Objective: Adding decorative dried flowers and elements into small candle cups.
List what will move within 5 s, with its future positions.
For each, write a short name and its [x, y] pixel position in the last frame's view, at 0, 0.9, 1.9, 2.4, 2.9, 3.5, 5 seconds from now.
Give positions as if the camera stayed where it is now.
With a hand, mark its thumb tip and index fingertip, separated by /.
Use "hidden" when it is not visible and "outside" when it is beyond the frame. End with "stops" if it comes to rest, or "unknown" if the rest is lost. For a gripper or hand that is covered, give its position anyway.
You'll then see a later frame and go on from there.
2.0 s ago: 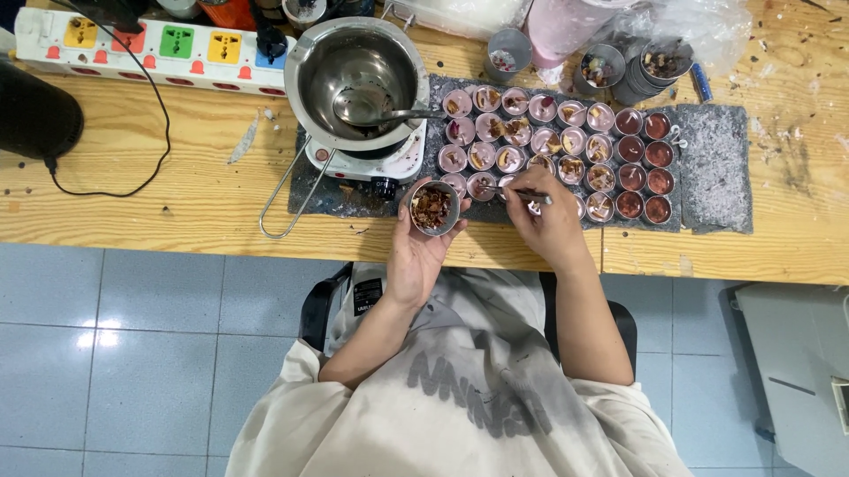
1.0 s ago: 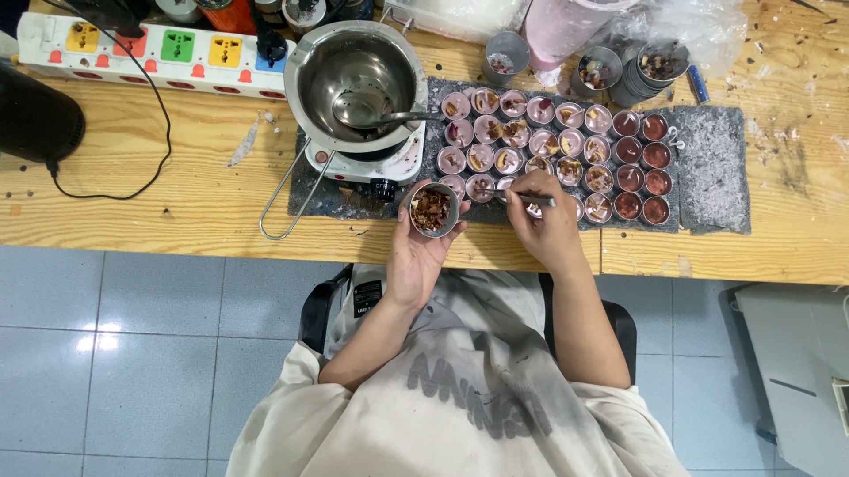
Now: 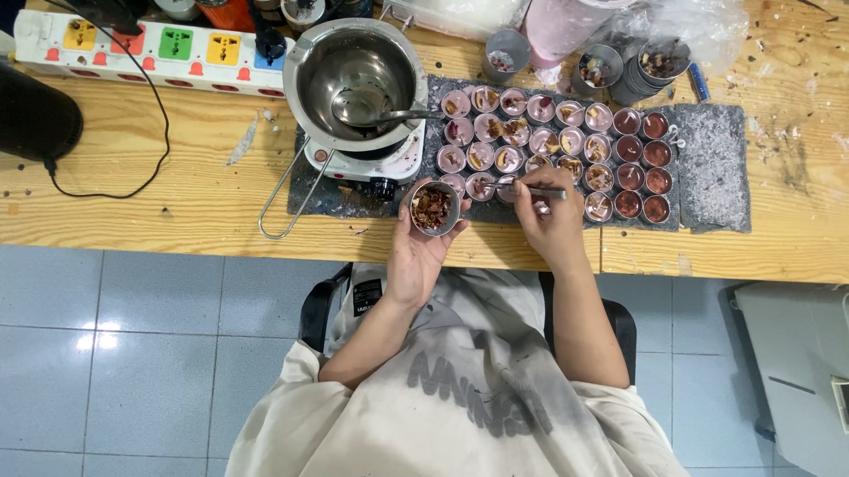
small metal cup of dried flowers: [432, 208] [434, 209] [460, 196] [495, 142] [453, 41] [463, 36] [463, 36]
metal tweezers: [528, 189] [517, 197] [559, 197] [534, 68] outside hidden hidden
left hand: [400, 207]/[431, 181] [401, 208]/[432, 181] [428, 193]/[461, 172] [462, 138]/[493, 119] [474, 135]/[485, 112] [563, 124]/[571, 107] [698, 108]/[725, 86]
right hand: [518, 184]/[531, 179] [504, 195]/[516, 189] [553, 189]/[545, 180] [489, 170]/[541, 129] [455, 65]/[463, 16] [729, 136]/[729, 103] [708, 141]/[720, 129]

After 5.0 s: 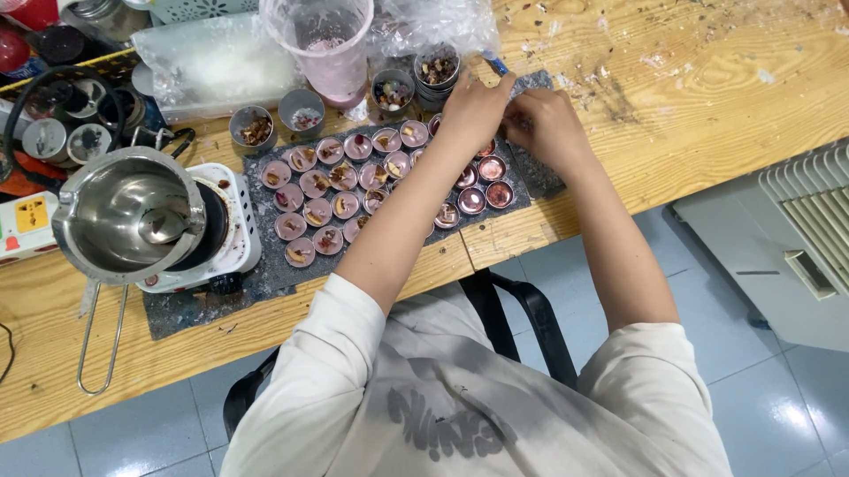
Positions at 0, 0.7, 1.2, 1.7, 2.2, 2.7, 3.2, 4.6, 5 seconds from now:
small white candle wick: hidden hidden [531, 134] [469, 186] [436, 196] [431, 198] [441, 199] [450, 194] [463, 197]
left hand: [497, 102]/[511, 75] [499, 104]/[506, 66] [503, 116]/[516, 80] [486, 186]/[490, 169] [471, 198]/[476, 180] [474, 205]/[477, 181] [474, 205]/[475, 188] [456, 204]/[459, 184] [456, 202]/[459, 181]
right hand: [512, 131]/[513, 118] [518, 130]/[522, 121] [536, 135]/[538, 132] [498, 179]/[500, 175] [483, 197]/[485, 180] [478, 206]/[476, 192] [479, 205]/[482, 191] [479, 206]/[478, 198] [484, 206]/[481, 191]

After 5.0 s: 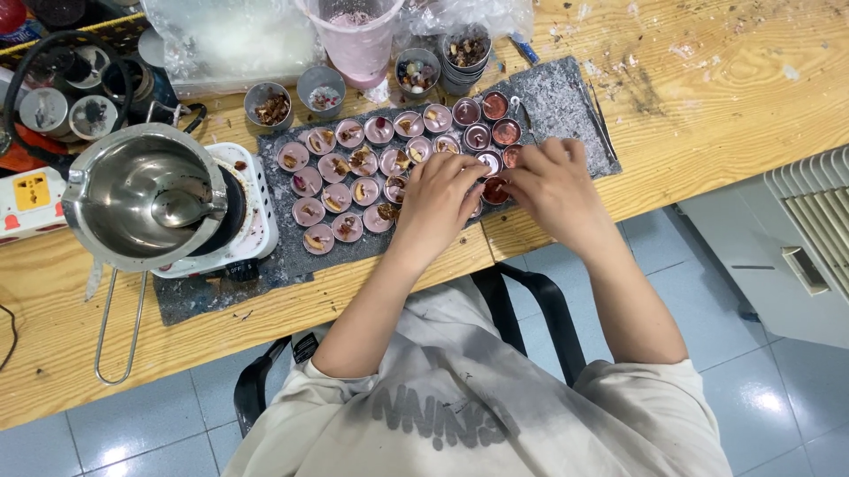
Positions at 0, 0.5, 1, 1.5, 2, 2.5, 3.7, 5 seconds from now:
small white candle wick: hidden hidden hidden hidden hidden hidden [550, 155] [523, 171]
left hand: [481, 191]/[484, 169] [493, 198]/[502, 177] [565, 174]/[560, 152] [547, 153]/[554, 126] [563, 166]/[549, 164] [561, 164]/[548, 164] [551, 174]/[555, 143] [519, 182]/[522, 161]
right hand: [509, 195]/[506, 180] [600, 141]/[604, 133] [581, 137]/[579, 130] [584, 132]/[588, 126] [591, 125]/[591, 122] [602, 115]/[607, 114] [556, 157]/[559, 153] [530, 177]/[539, 167]

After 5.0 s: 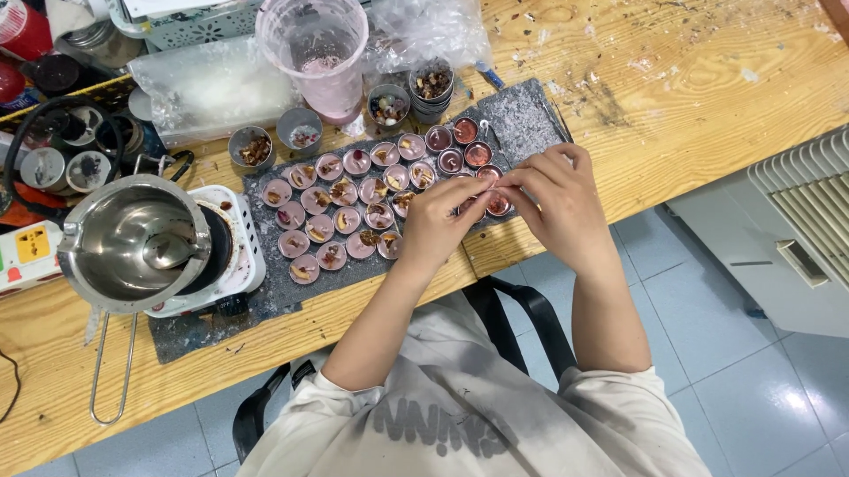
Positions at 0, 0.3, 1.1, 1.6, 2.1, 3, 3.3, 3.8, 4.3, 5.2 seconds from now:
small white candle wick: [492, 187] [490, 185] [488, 170] [490, 174] [490, 174] hidden hidden hidden hidden hidden
small white candle wick: hidden hidden hidden hidden hidden hidden [522, 143] [435, 199] [405, 223] [407, 227]
left hand: [490, 197]/[491, 177] [492, 198]/[489, 174] [466, 190]/[473, 172] [467, 191]/[474, 170] [478, 156]/[479, 134] [506, 130]/[515, 124] [516, 146]/[521, 132] [428, 219]/[432, 192] [396, 236]/[400, 205] [395, 241]/[392, 228]
right hand: [499, 192]/[505, 183] [499, 192]/[499, 179] [491, 178]/[495, 167] [498, 177]/[498, 160] [532, 131]/[530, 126] [531, 146]/[534, 137] [519, 155]/[528, 154] [444, 208]/[452, 201] [415, 234]/[413, 218] [427, 223]/[417, 218]

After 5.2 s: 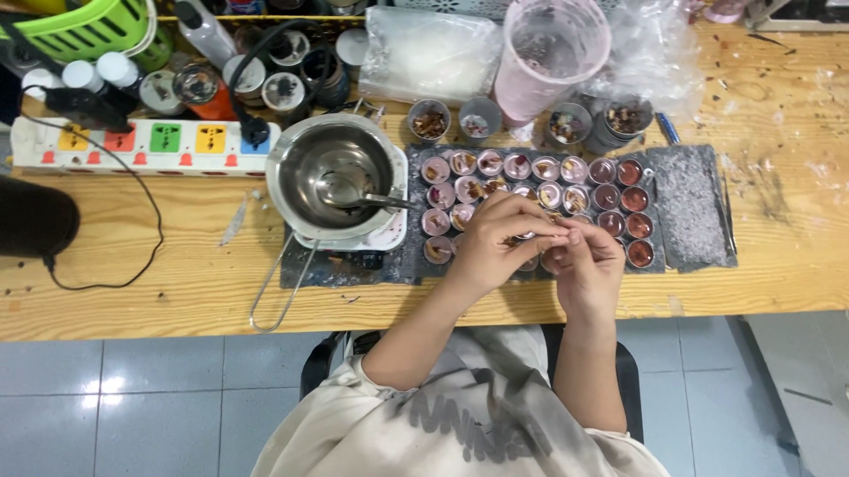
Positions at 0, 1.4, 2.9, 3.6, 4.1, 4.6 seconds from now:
small white candle wick: [562, 232] [584, 233] [659, 199] [674, 193] [640, 174] [629, 174]
left hand: [554, 241]/[560, 228] [575, 239]/[581, 224] [654, 212]/[655, 191] [617, 181]/[635, 150] [606, 182]/[611, 165] [606, 183]/[611, 170]
right hand: [575, 235]/[566, 226] [592, 240]/[600, 232] [671, 209]/[681, 196] [683, 204]/[695, 195] [649, 183]/[653, 177] [634, 183]/[641, 176]

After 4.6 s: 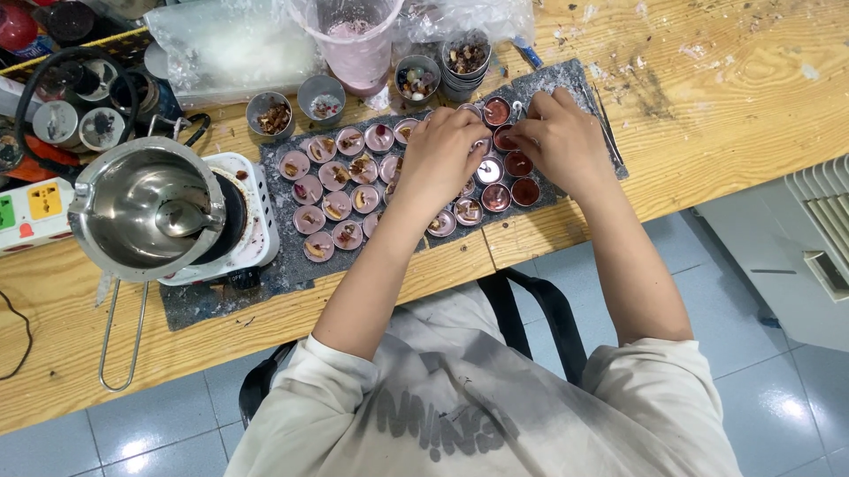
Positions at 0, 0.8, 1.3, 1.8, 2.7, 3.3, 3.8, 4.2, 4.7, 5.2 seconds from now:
small white candle wick: [517, 107] [517, 107] [517, 107] hidden hidden [554, 157] [536, 184] [525, 185] [525, 184] [532, 191]
left hand: [483, 151]/[485, 136] [482, 152]/[485, 135] [493, 132]/[506, 94] [508, 106]/[528, 52] [521, 96]/[520, 53] [551, 170]/[547, 151] [532, 194]/[530, 178] [522, 193]/[525, 171] [522, 197]/[522, 166] [520, 202]/[517, 166]
right hand: [513, 142]/[517, 134] [521, 138]/[518, 127] [538, 112]/[530, 100] [527, 122]/[529, 114] [541, 99]/[548, 95] [559, 154]/[561, 153] [543, 187]/[546, 179] [530, 192]/[537, 181] [534, 190]/[538, 180] [540, 192]/[543, 182]

